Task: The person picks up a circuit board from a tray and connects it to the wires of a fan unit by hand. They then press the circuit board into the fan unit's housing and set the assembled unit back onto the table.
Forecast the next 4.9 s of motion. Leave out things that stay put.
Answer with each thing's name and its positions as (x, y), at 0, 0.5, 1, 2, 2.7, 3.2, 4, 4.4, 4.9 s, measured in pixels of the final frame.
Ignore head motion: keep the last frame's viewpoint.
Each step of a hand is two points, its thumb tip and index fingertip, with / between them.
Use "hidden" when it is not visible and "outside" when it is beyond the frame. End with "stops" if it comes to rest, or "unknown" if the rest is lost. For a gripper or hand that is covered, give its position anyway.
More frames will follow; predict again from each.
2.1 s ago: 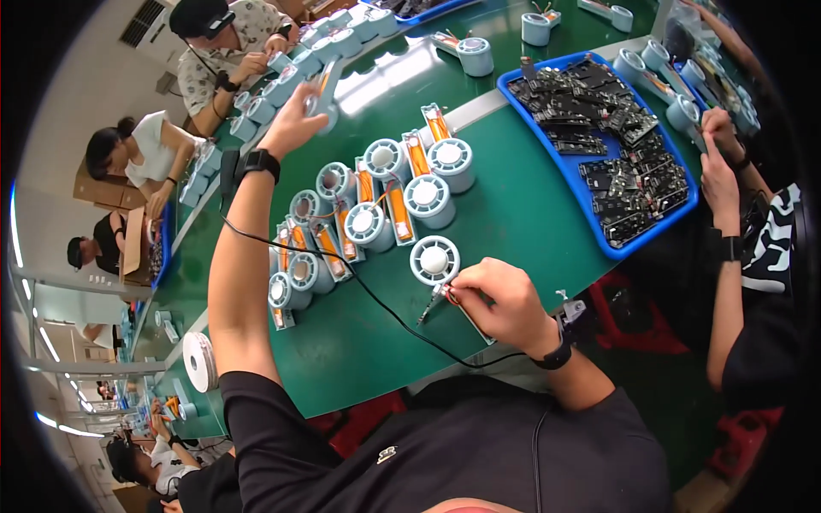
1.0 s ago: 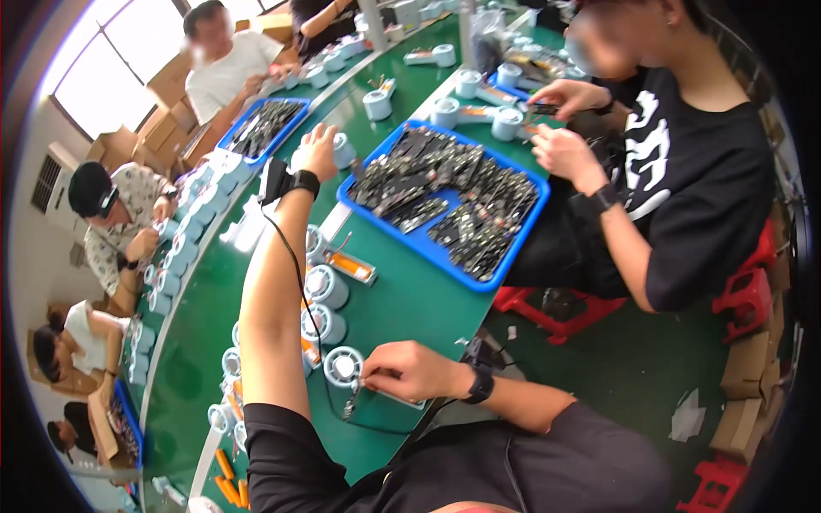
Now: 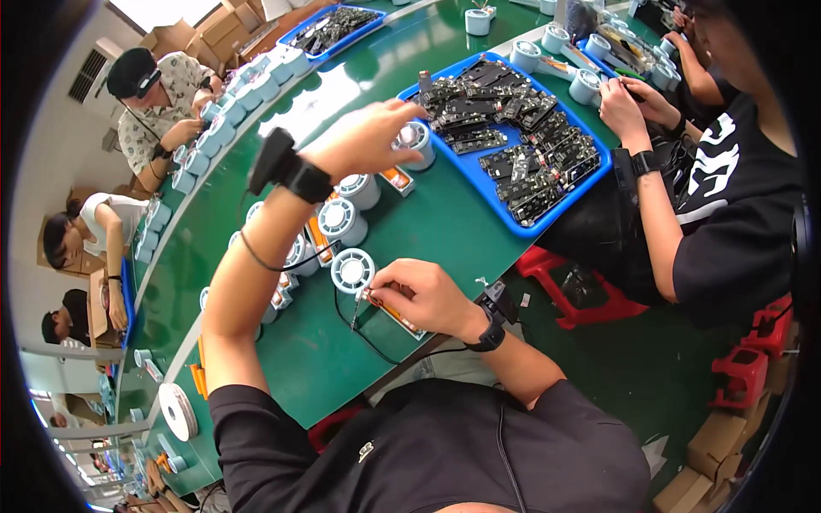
light blue fan unit: (366, 283) (375, 281) (373, 280) (419, 297) (434, 280) (446, 285) (383, 275) stops
black circuit board: (357, 309) (359, 309) (372, 304) (420, 284) (437, 255) (433, 263) (426, 276) (424, 271) (415, 274)
left hand: (413, 155)/(421, 118) (370, 313)/(351, 286) (383, 311)/(378, 282) (414, 281)/(411, 271) (416, 270)/(408, 266) (413, 277)/(407, 270) (374, 300)/(375, 287) (370, 296)/(372, 285) (374, 297)/(379, 281)
right hand: (374, 294)/(374, 287) (388, 290)/(386, 288) (390, 286)/(387, 280) (434, 276)/(426, 273) (438, 258)/(430, 242) (439, 261)/(430, 250) (424, 282)/(409, 262) (416, 281)/(409, 258) (408, 284)/(404, 263)

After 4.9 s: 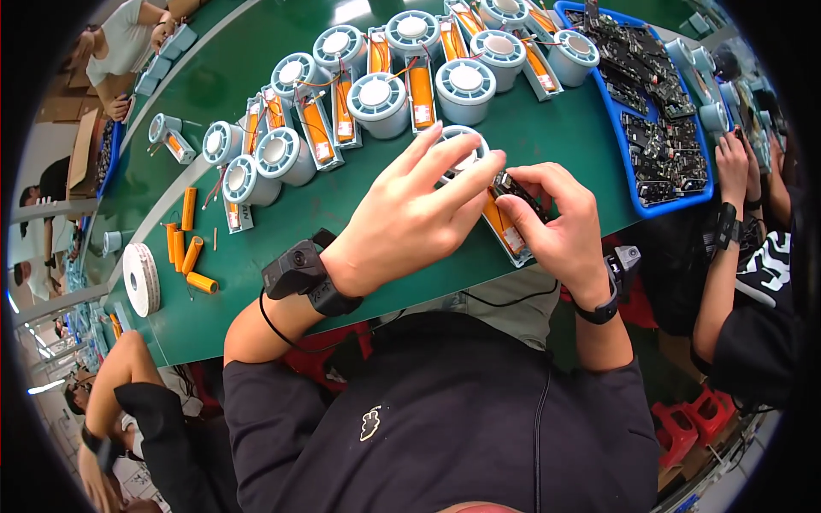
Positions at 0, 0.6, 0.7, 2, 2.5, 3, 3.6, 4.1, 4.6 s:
light blue fan unit: (485, 186) (491, 187) (490, 188) (486, 180) (499, 175) (212, 57) (227, 53) (240, 49) (240, 49)
light blue fan unit: (169, 136) (169, 136) (169, 136) (169, 136) (169, 136) (204, 97) (265, 47) (380, 107) (434, 202)
black circuit board: (520, 195) (509, 188) (507, 188) (507, 211) (497, 219) hidden hidden (213, 45) (213, 45)
left hand: (462, 202)/(481, 185) (463, 210)/(479, 191) (464, 210)/(480, 191) (463, 211)/(470, 196) (477, 204)/(476, 193) (296, 48)/(286, 44) (249, 46)/(259, 23) (352, 98)/(382, 75) (371, 215)/(412, 193)
right hand: (505, 201)/(511, 175) (507, 206)/(511, 185) (507, 208)/(510, 187) (502, 211)/(510, 183) (540, 213)/(526, 188) (543, 204)/(528, 191) (520, 210)/(513, 205) (631, 61)/(627, 51) (640, 47)/(639, 44)

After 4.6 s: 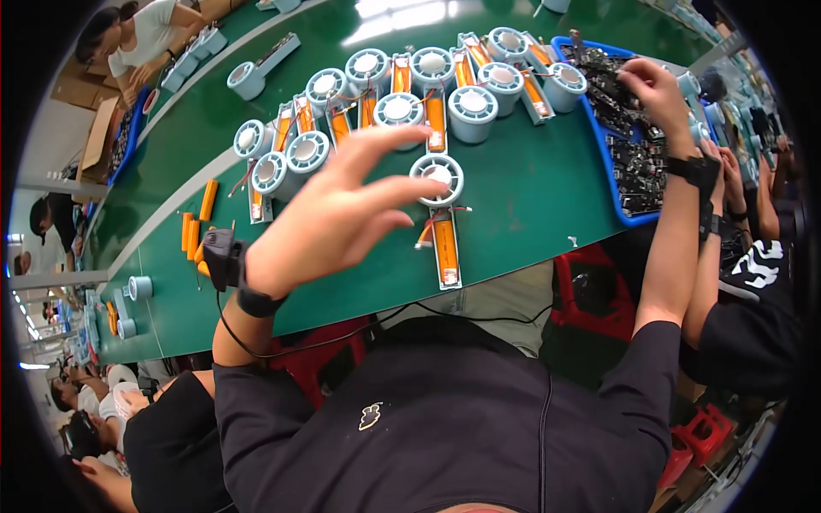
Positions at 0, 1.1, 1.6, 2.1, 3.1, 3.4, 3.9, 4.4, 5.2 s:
black circuit board: (625, 87) (386, 218) (438, 215) (424, 218) (423, 235) (434, 223) (413, 233) (405, 237) (429, 246)
left hand: (388, 211)/(426, 190) (388, 223)/(410, 196) (423, 226)/(447, 202) (426, 227)/(436, 207) (433, 250)/(436, 231) (428, 247)/(427, 211) (418, 250)/(415, 212) (413, 253)/(408, 213) (433, 264)/(432, 230)
right hand: (623, 75)/(623, 73) (440, 258)/(426, 245) (459, 219)/(445, 210) (455, 214)/(444, 205) (451, 234)/(458, 222) (463, 216)/(448, 205) (435, 229)/(423, 220) (432, 229)/(414, 220) (440, 232)/(435, 232)

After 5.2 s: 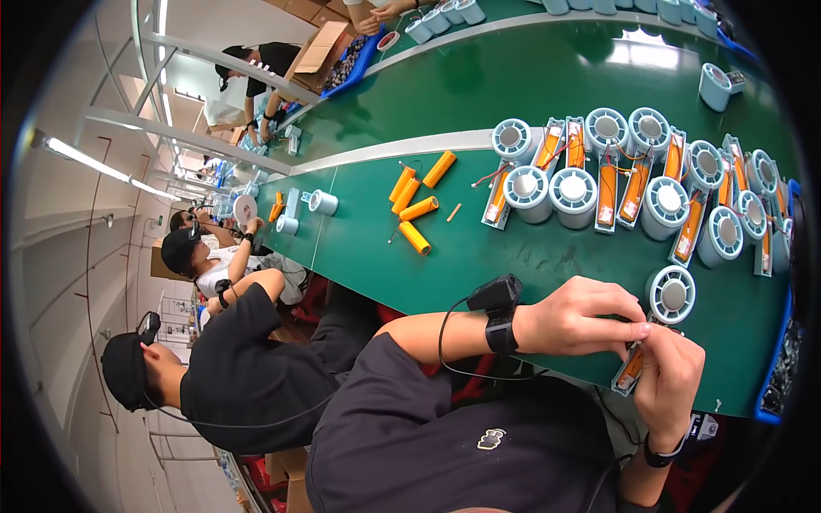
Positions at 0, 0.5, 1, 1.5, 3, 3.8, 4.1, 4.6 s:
left hand: (622, 360)/(644, 333) (616, 355)/(646, 330) (617, 358)/(645, 332) (618, 358)/(644, 340) (619, 340)/(646, 327) unknown
right hand: (646, 337)/(643, 334) (648, 344)/(643, 330) (649, 354)/(640, 339) (636, 353)/(634, 338) (669, 343)/(661, 334) (660, 355)/(666, 329) (655, 351)/(656, 325) (668, 345)/(660, 326)

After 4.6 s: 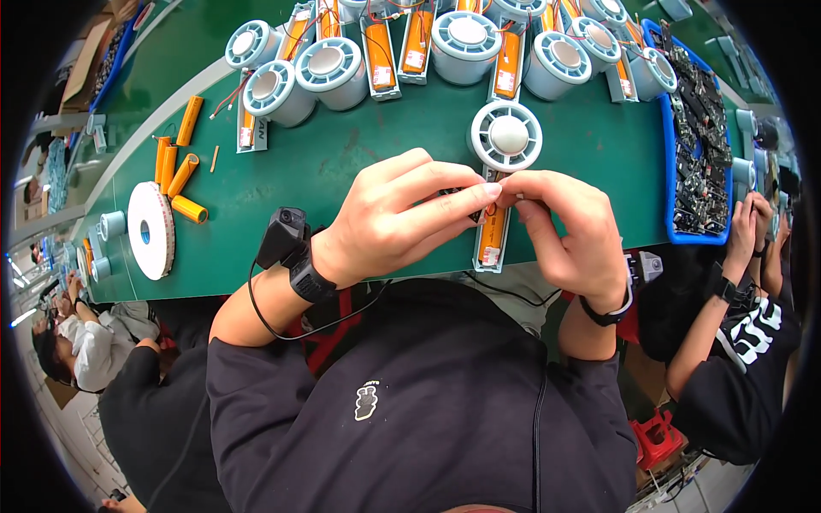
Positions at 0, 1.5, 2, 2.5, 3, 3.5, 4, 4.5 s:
black circuit board: (462, 200) (427, 156) (413, 138) (407, 132) (398, 133) (400, 129) (404, 125) (428, 170)
left hand: (464, 216)/(493, 191) (463, 212)/(480, 187) (464, 216)/(483, 198) (463, 209)/(484, 192) (471, 203)/(486, 188) (459, 202)/(473, 197) (464, 207)/(483, 194) (457, 184)/(483, 152)
right hand: (527, 197)/(507, 179) (493, 202)/(492, 167) (497, 217)/(508, 149) (489, 227)/(505, 160) (501, 207)/(488, 183) (501, 218)/(484, 190) (493, 224)/(486, 193) (526, 235)/(521, 228)

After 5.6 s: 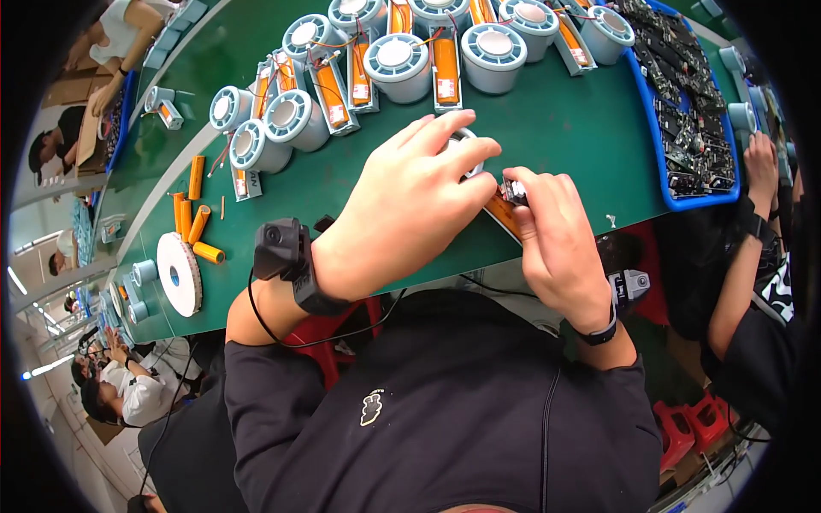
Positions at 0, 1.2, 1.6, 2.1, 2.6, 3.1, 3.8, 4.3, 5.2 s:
light blue fan unit: (481, 182) (476, 171) (500, 169) outside (289, 19) (289, 19) hidden hidden hidden
light blue fan unit: (163, 106) (163, 106) (163, 106) (163, 106) (205, 58) (275, 71) (470, 165) stops
black circuit board: (514, 192) (495, 185) (496, 199) (456, 64) outside outside hidden hidden hidden
black circuit board: hidden hidden hidden hidden hidden hidden (608, 129) (391, 169) (422, 195)
left hand: (478, 193)/(477, 186) (462, 208)/(466, 194) (471, 209)/(477, 193) outside (231, 45)/(219, 41) (286, 139)/(310, 99) (424, 262)/(432, 185) (388, 182)/(405, 184) (417, 212)/(437, 169)
right hand: (525, 208)/(510, 176) (531, 205)/(514, 174) (545, 208)/(518, 182) (556, 185)/(535, 171) (652, 120)/(644, 109) (652, 84)/(660, 77) (616, 167)/(613, 148) (440, 212)/(442, 189) (451, 191)/(446, 177)

